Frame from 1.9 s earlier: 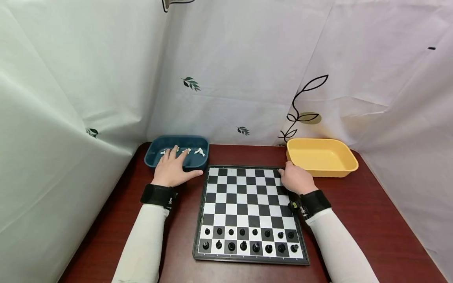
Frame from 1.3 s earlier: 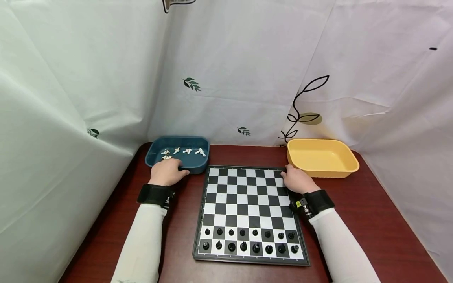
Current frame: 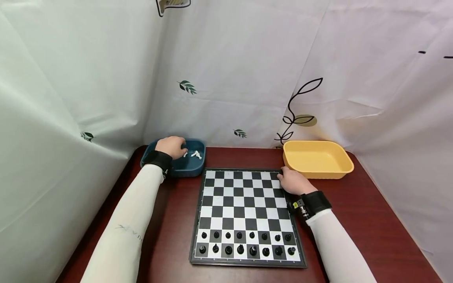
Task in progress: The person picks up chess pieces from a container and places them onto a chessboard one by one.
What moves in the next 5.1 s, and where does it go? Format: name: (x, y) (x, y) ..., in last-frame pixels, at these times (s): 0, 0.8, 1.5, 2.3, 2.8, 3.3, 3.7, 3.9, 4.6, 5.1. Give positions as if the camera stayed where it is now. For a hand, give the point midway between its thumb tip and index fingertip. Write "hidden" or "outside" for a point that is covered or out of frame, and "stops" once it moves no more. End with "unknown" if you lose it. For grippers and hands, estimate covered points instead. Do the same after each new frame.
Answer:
dark blue plastic tub: (173, 157) (175, 155) (175, 154) (173, 162) (171, 166) (169, 168) stops
white chess pawn: hidden hidden hidden hidden hidden hidden hidden (185, 170) (192, 151) (205, 160)
left hand: (185, 147) (184, 138) (182, 132) (185, 147) (186, 161) (181, 167) (185, 169) (184, 166) (192, 154) (205, 162)

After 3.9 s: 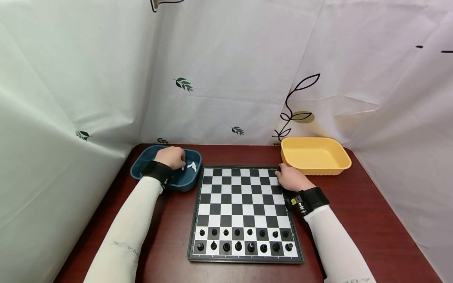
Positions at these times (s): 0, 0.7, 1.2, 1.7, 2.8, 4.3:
white chess pawn: (183, 168) (189, 149) (202, 158) (213, 164) (252, 172) (274, 180)
left hand: (181, 165) (189, 152) (202, 160) (216, 167) (257, 176) (279, 180)

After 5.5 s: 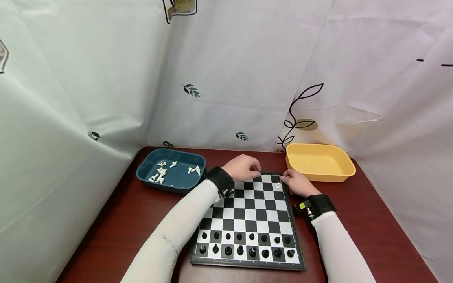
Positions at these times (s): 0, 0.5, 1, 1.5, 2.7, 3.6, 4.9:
left hand: (262, 175) (236, 162) (209, 152) (197, 157) (192, 176) (189, 175) (190, 160)

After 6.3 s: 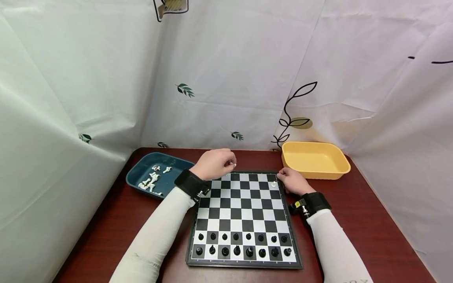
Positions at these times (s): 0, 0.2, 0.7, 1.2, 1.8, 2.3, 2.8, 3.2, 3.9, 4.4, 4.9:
white chess pawn: (234, 164) (243, 168) (251, 173) (260, 181) (264, 184) stops
left hand: (235, 166) (245, 170) (254, 176) (262, 183) (266, 186) (267, 186) (263, 181) (245, 162) (195, 150) (170, 152) (162, 160)

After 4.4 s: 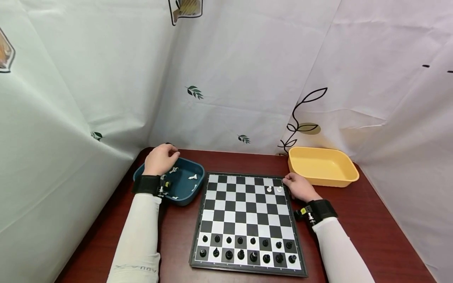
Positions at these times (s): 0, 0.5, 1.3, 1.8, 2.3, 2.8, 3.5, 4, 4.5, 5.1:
white chess pawn: hidden hidden hidden hidden hidden hidden (181, 154) (206, 154) (230, 162) (250, 172)
left hand: (177, 153) (169, 161) (168, 170) (168, 176) (165, 173) (164, 170) (179, 151) (206, 153) (232, 162) (253, 171)

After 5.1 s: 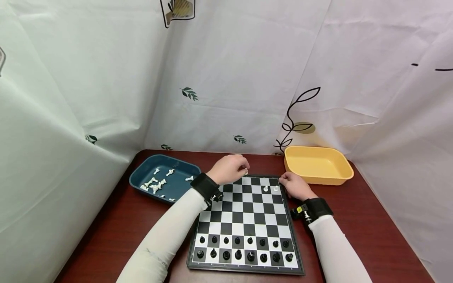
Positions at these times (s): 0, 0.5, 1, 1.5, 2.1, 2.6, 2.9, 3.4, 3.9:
white chess pawn: (246, 172) (254, 184) (257, 189) stops
left hand: (249, 171) (259, 184) (261, 188) (262, 189) (254, 178) (224, 157) (205, 154) (182, 158) (171, 166)

